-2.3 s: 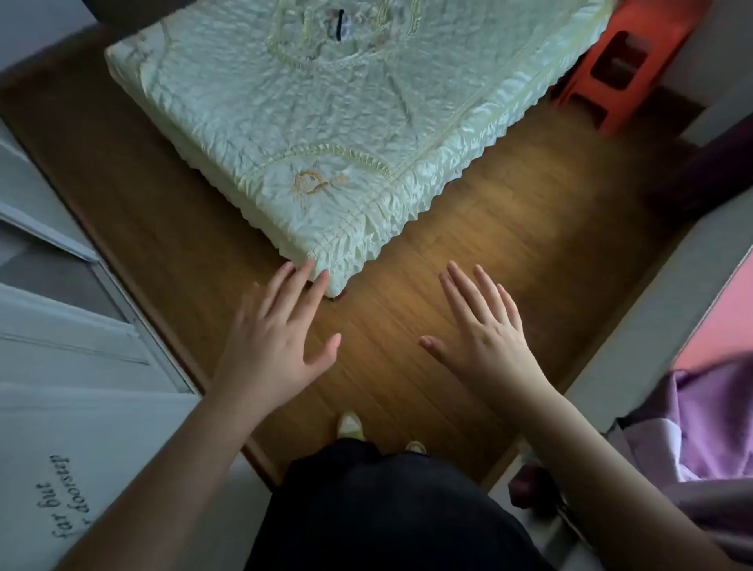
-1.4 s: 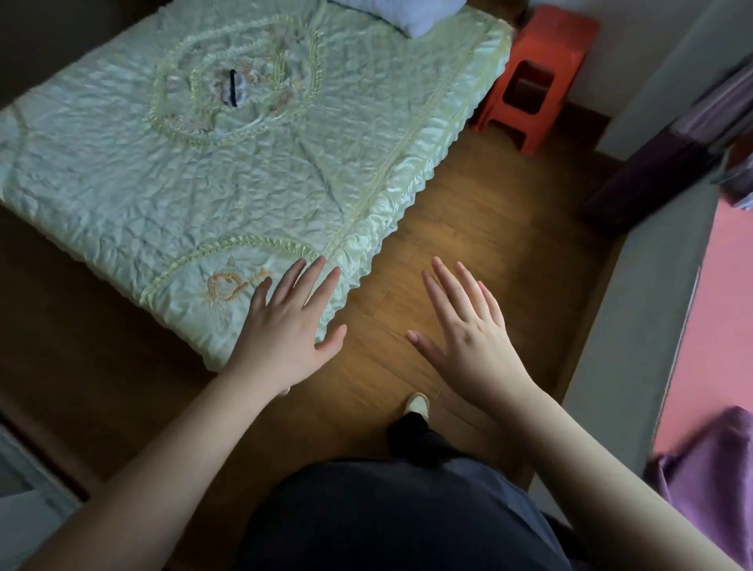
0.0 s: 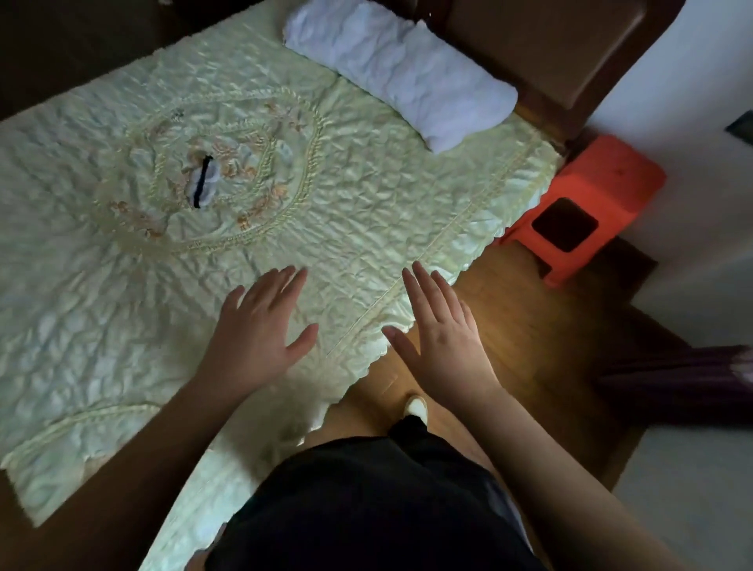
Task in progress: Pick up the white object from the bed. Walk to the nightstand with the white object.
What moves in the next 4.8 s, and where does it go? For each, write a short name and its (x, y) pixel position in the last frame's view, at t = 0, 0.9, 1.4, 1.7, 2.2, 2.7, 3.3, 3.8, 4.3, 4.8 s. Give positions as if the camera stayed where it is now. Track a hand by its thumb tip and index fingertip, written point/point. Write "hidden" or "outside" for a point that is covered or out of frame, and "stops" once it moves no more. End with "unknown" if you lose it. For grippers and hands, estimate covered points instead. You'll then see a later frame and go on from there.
white eye mask with black strap: (204, 181) (204, 181) (204, 181) (204, 181) (204, 181) (204, 181) (205, 185) (210, 195) (236, 155) (206, 106)
left hand: (316, 324)/(301, 274) (256, 214)/(223, 197) (276, 156)/(239, 147) (261, 152)/(227, 144) (230, 184)/(206, 171) (211, 213)/(186, 198) (221, 234)/(203, 224) (221, 237)/(205, 231) (232, 208)/(222, 202) (207, 92)/(169, 104)
right hand: (385, 324)/(409, 265) (305, 178)/(298, 136) (296, 150)/(279, 119) (279, 147)/(259, 118) (246, 184)/(230, 160) (225, 204)/(210, 183) (211, 202)/(192, 182) (215, 205)/(203, 202) (241, 154)/(237, 157) (230, 116)/(231, 130)

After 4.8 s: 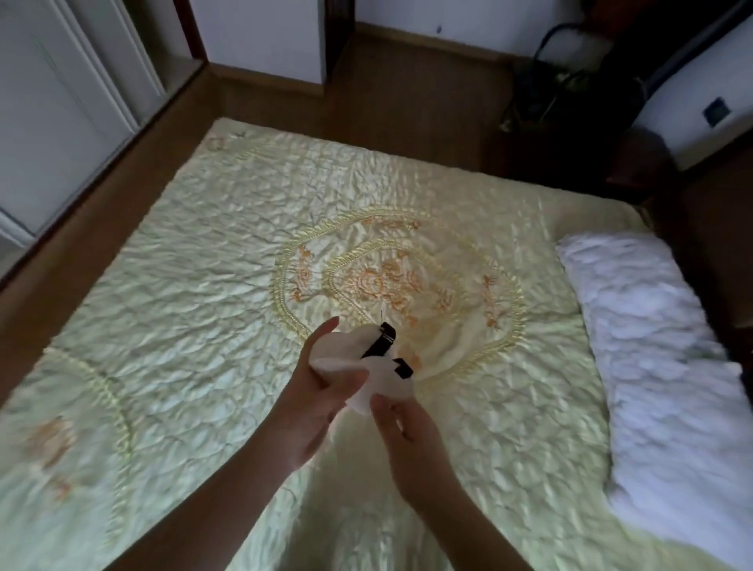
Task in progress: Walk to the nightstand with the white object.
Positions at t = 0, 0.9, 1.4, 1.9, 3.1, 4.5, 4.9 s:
white eye mask with black strap: (365, 365) (302, 395) (271, 449) (316, 438) outside hidden hidden
left hand: (370, 373)/(343, 321) (310, 404)/(307, 407) (276, 455)/(266, 433) (267, 452)/(289, 408) outside unknown
right hand: (374, 399)/(366, 400) (346, 428)/(387, 330) (311, 447)/(301, 409) (349, 475)/(329, 444) outside unknown

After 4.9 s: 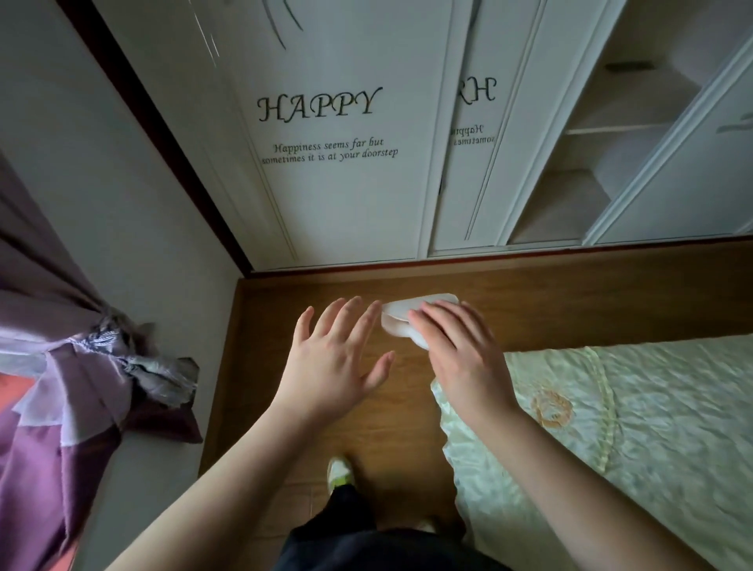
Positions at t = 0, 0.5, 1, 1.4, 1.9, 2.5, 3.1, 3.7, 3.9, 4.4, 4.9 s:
white eye mask with black strap: (419, 318) (388, 207) (461, 147) (547, 108) (605, 98) outside outside outside outside outside outside
left hand: (391, 349)/(373, 305) (348, 218)/(345, 193) (433, 150)/(434, 141) (510, 99)/(517, 88) (578, 90)/(592, 85) (735, 107)/outside outside outside outside outside outside
right hand: (435, 333)/(420, 309) (397, 226)/(389, 201) (452, 152)/(463, 151) (541, 120)/(552, 108) (591, 103)/(610, 99) (750, 136)/outside outside outside outside outside outside

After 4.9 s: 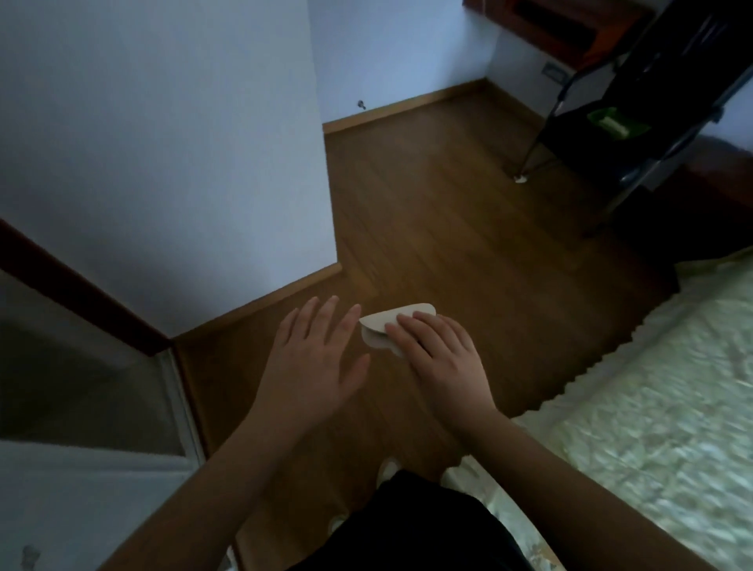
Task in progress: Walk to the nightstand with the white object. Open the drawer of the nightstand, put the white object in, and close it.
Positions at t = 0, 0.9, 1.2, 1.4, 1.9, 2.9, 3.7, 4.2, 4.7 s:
white eye mask with black strap: (397, 327) (608, 165) (644, 120) (679, 110) outside outside outside outside (740, 181)
left hand: (368, 357)/(351, 317) (566, 179)/(568, 161) (601, 136)/(604, 125) (639, 127)/(644, 118) (746, 126)/(746, 121) outside outside (704, 195)/(699, 199) (692, 211)/(694, 213)
right hand: (404, 366)/(394, 326) (593, 199)/(603, 180) (633, 151)/(639, 142) (665, 141)/(673, 133) outside outside outside (749, 184)/(750, 177) (734, 198)/(734, 193)

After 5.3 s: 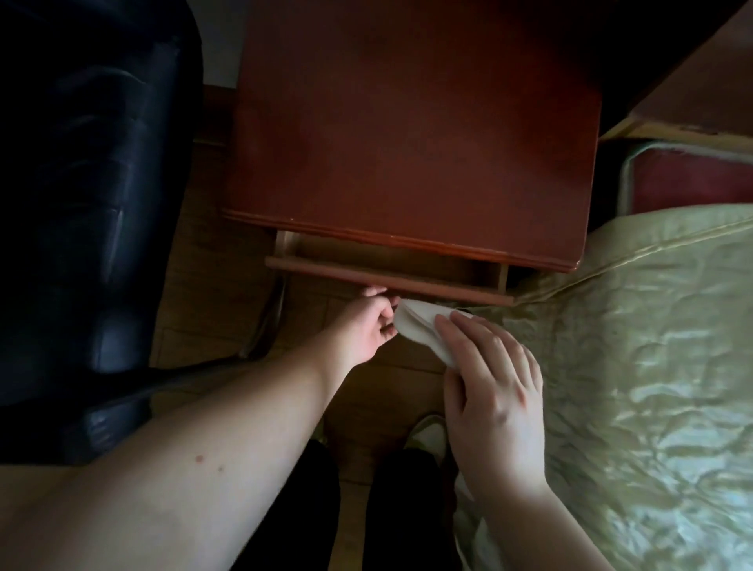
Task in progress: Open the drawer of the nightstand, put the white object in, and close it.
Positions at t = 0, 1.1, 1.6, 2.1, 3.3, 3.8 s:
white eye mask with black strap: (432, 327) hidden hidden hidden (320, 237) hidden
wooden nightstand drawer: (388, 276) (374, 309) (373, 307) (372, 310) (383, 296) (389, 248)
left hand: (388, 313)/(393, 289) (365, 357)/(380, 332) (362, 363)/(380, 336) (359, 333)/(370, 333) (270, 292)/(319, 303) (280, 217)/(334, 222)
right hand: (463, 358)/(448, 320) (389, 251)/(387, 237) unknown

